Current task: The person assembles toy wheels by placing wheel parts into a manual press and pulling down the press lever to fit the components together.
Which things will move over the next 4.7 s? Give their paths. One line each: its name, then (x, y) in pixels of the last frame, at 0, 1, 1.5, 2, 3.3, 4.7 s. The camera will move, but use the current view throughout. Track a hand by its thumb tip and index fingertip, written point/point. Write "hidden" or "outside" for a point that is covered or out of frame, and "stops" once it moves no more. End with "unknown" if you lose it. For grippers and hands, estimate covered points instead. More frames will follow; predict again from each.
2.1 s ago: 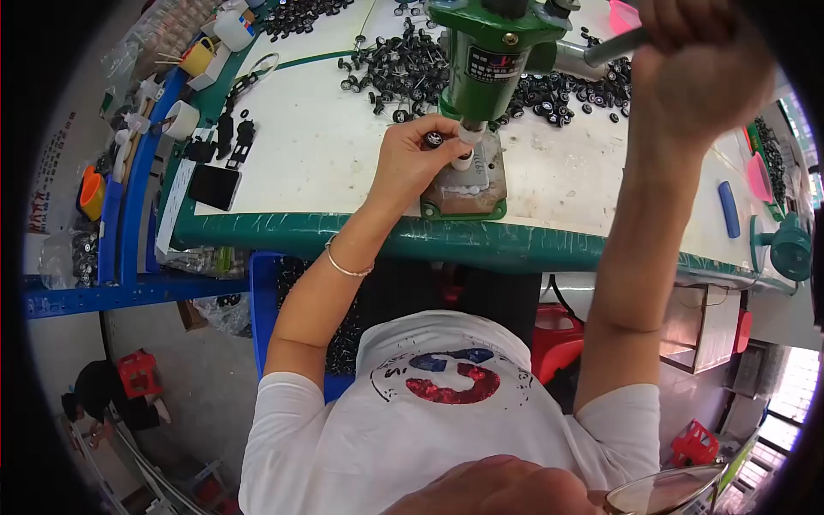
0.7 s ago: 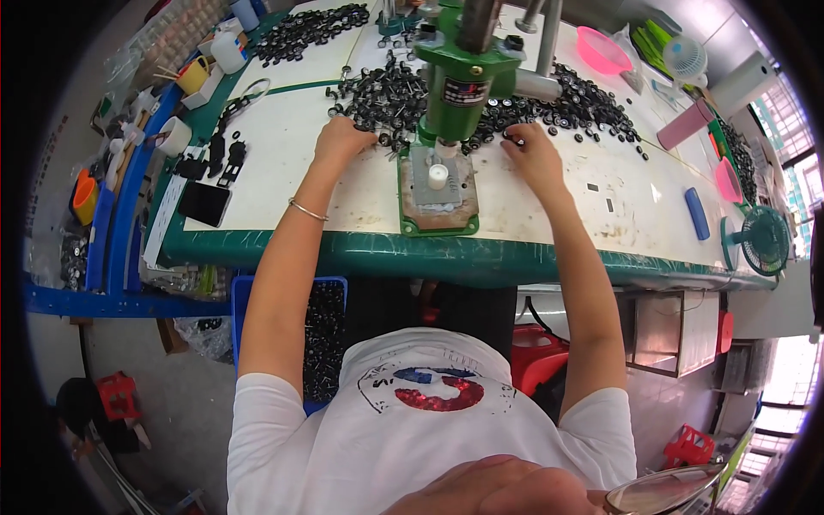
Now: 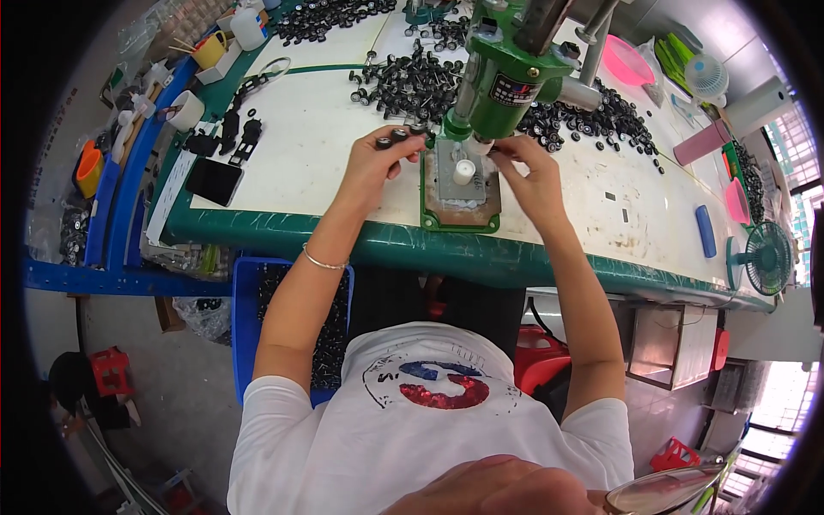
bunch of black wheel axles: (398, 135) (445, 149) (448, 156) (448, 149) (398, 135) (396, 135)
small black toy wheel: (491, 151) (467, 170) (467, 170) (467, 170) hidden hidden
left hand: (418, 142)/(420, 136) (470, 159)/(468, 147) (473, 165)/(472, 151) (477, 160)/(475, 148) (424, 125)/(419, 127) (418, 141)/(419, 135)
right hand: (498, 158)/(498, 144) (528, 136)/(528, 119) outside outside outside (473, 177)/(470, 164)

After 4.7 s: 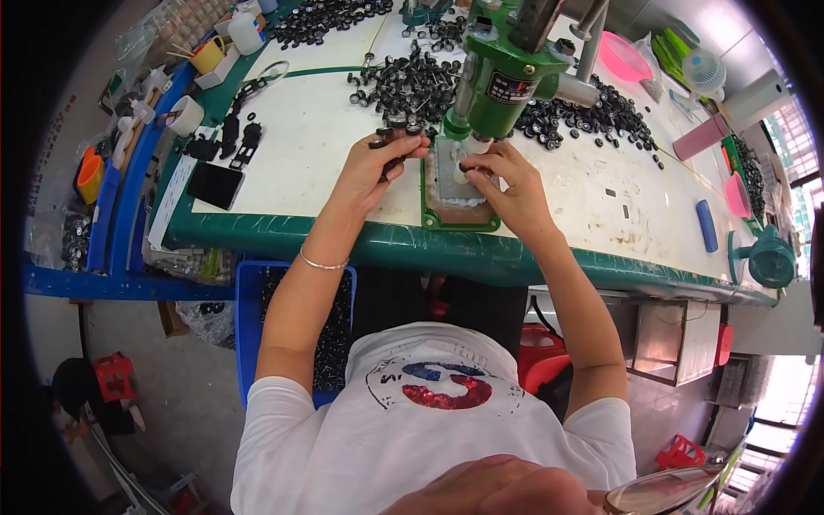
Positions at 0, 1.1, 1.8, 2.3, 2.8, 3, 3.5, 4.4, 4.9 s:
metal press lever: (591, 45) (591, 45) (591, 45) (589, 54) (607, 63) (621, 79) (599, 49) (591, 42) (591, 42)
bunch of black wheel axles: (394, 136) (408, 140) (443, 149) (445, 144) (445, 150) (441, 152) (442, 148) (363, 125) (371, 145)
left hand: (416, 142)/(417, 136) (434, 150)/(429, 150) (469, 162)/(468, 148) (477, 157)/(474, 143) (474, 160)/(470, 145) (472, 161)/(469, 146) (466, 155)/(466, 145) (390, 129)/(381, 127) (396, 142)/(402, 139)
right hand: (472, 176)/(468, 163) (468, 157)/(471, 156) (552, 100)/(540, 96) outside unknown

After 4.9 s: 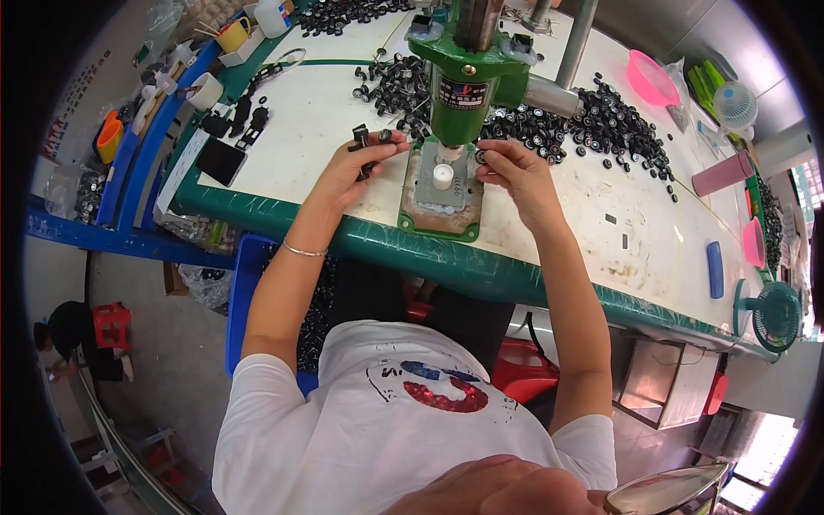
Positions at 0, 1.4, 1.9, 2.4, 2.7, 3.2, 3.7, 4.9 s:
metal press lever: (577, 41) (577, 41) (577, 41) (577, 56) (559, 45) (574, 78) (582, 56) (599, 63)
bunch of black wheel axles: (366, 140) (413, 154) (427, 150) (427, 149) (424, 152) (426, 157) (383, 137) (387, 134)
small black toy wheel: (480, 157) (451, 176) (448, 176) (448, 176) (448, 176) hidden hidden hidden
left hand: (390, 140)/(398, 138) (438, 166)/(437, 161) (458, 166)/(458, 155) (457, 165)/(459, 154) (455, 169)/(456, 156) (455, 171)/(456, 160) (413, 139)/(406, 136) (416, 142)/(421, 136)
right hand: (490, 154)/(481, 147) (446, 184)/(448, 165) (512, 157)/(515, 137) outside unknown

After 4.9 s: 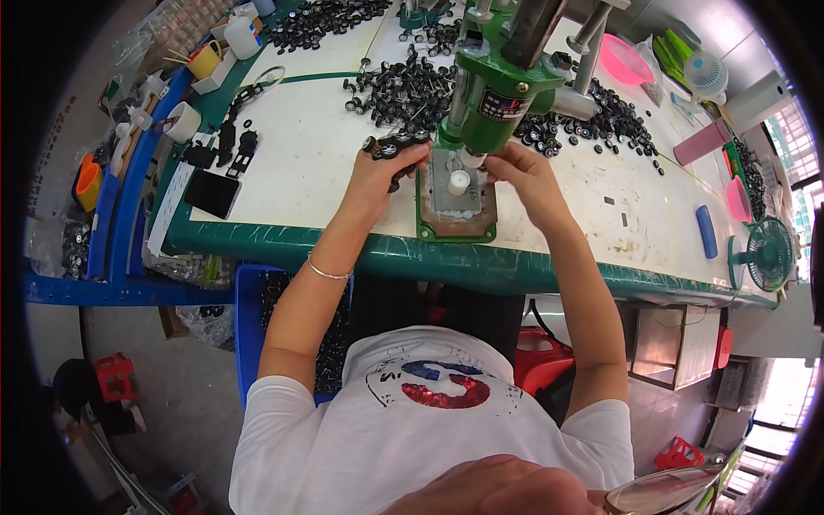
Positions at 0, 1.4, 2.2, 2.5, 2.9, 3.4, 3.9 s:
metal press lever: (588, 58) (586, 64) (616, 100) (594, 64) (585, 54) stops
bunch of black wheel axles: (391, 145) (429, 158) (426, 166) (425, 161) (308, 242) hidden hidden
small black toy wheel: (484, 165) (460, 181) (460, 181) (460, 181) hidden hidden hidden
left hand: (423, 150)/(425, 144) (468, 175)/(459, 168) (465, 176)/(456, 161) (462, 173)/(460, 161) (332, 262)/(324, 252) (330, 260)/(334, 247) (415, 143)/(418, 132)
right hand: (490, 160)/(482, 153) outside (721, 78)/(691, 106) outside (599, 27)/(579, 29) (495, 156)/(493, 146) (490, 158)/(489, 150)

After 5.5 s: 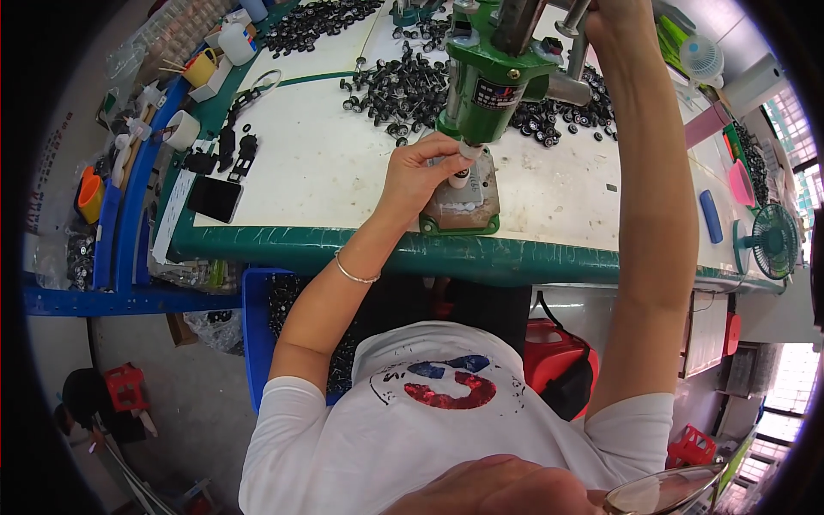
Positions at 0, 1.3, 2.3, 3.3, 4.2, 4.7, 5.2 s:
bunch of black wheel axles: (462, 154) (398, 145) (369, 140) (372, 144) (327, 169) (422, 165) (440, 154)
small black toy wheel: hidden hidden (548, 145) (460, 171) stops
left hand: (467, 163)/(471, 152) (409, 137)/(411, 125) (394, 132)/(392, 133) (397, 146)/(397, 133) (351, 167)/(348, 142) (440, 178)/(437, 163) (470, 164)/(466, 154)
right hand: outside outside (543, 146)/(546, 142) (471, 188)/(469, 176) (389, 202)/(380, 179) (517, 199)/(507, 184) (620, 11)/(594, 8)

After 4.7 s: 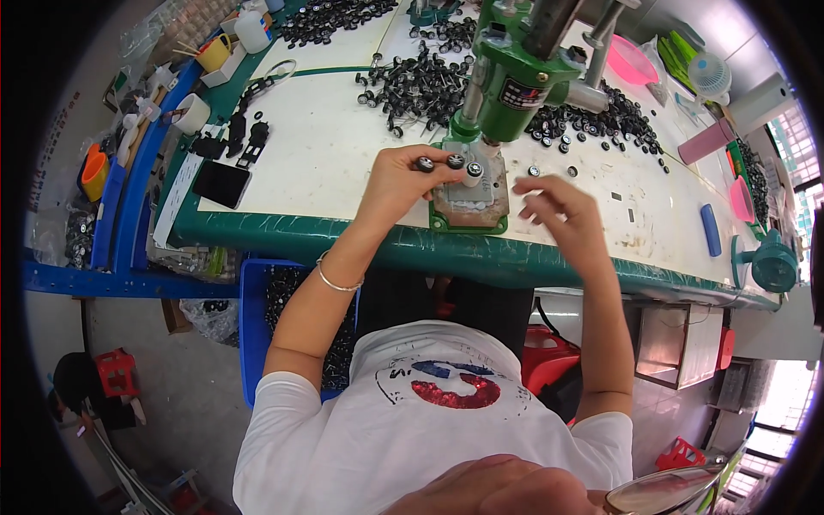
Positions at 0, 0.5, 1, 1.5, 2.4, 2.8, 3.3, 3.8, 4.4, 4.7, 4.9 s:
metal press lever: (599, 54) (599, 54) (609, 55) (644, 93) (599, 55) (599, 55) (599, 55) (599, 55) (599, 60) (614, 64) (624, 74)
bunch of black wheel axles: (438, 162) (456, 152) (452, 153) (452, 157) (389, 134) (379, 130) (410, 145) (454, 154) stops
small black toy wheel: (533, 171) (533, 171) (533, 171) (533, 171) (533, 171) (530, 166) (475, 170) stops
left hand: (455, 175)/(452, 161) (486, 164)/(481, 154) (487, 164)/(483, 153) (485, 167)/(483, 156) (401, 137)/(397, 126) (406, 133)/(403, 131) (434, 154)/(436, 148) (474, 166)/(473, 157) (487, 165)/(484, 155) (485, 168)/(482, 158) (483, 170)/(481, 162)
right hand: (530, 200)/(520, 185) (639, 28)/(615, 23) unknown

